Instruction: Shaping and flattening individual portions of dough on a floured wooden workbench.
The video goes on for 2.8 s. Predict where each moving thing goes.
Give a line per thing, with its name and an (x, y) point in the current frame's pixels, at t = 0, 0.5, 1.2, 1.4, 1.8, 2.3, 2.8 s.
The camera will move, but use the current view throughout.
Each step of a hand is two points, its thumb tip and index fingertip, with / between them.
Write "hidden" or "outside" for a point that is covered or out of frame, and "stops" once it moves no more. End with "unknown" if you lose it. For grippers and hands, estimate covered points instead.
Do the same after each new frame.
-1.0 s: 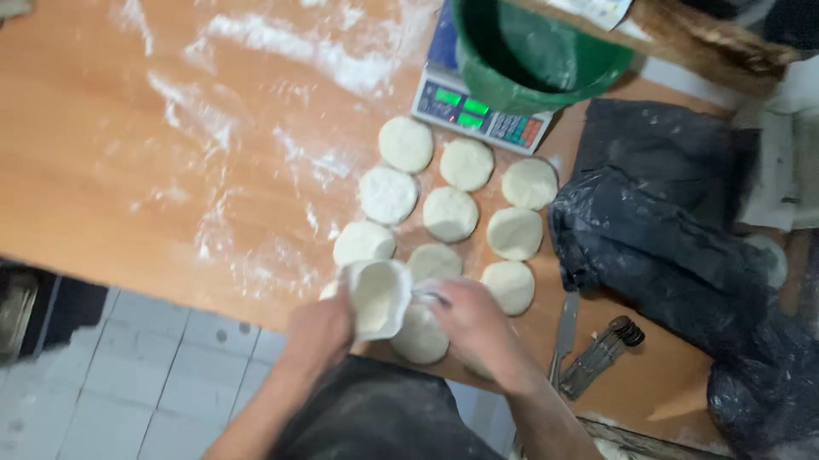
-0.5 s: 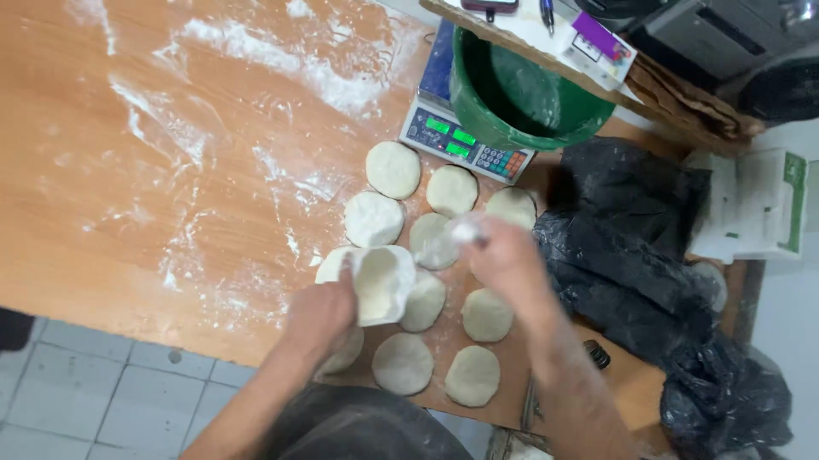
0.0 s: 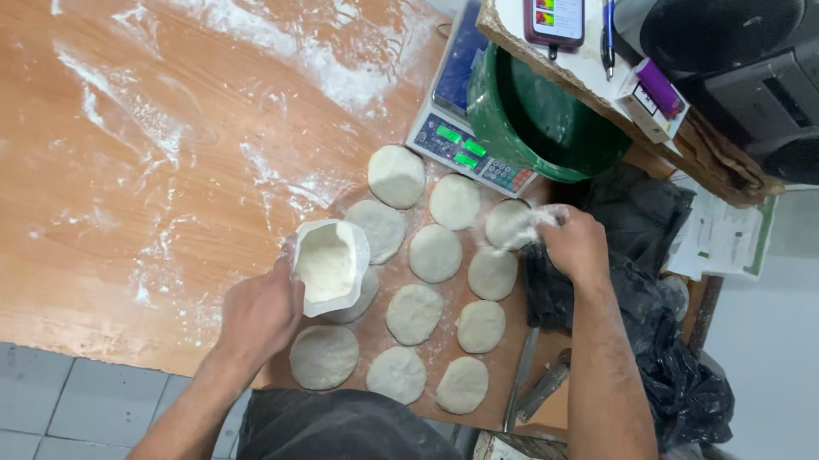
white plastic flour container: (329, 266) (354, 290) (435, 368) (451, 381) (494, 388) (413, 410) (370, 432)
left hand: (297, 281)/(284, 251) (323, 311)/(309, 268) (412, 393)/(396, 366) (429, 401)/(412, 368) (463, 408)/(461, 357) (378, 429)/(373, 378) (339, 455)/(334, 402)
right hand: (534, 232)/(540, 221) (568, 286)/(567, 277) (543, 305)/(537, 294) (552, 275)/(552, 267) (494, 398)/(481, 388) (561, 404)/(555, 385) (537, 424)/(538, 408)

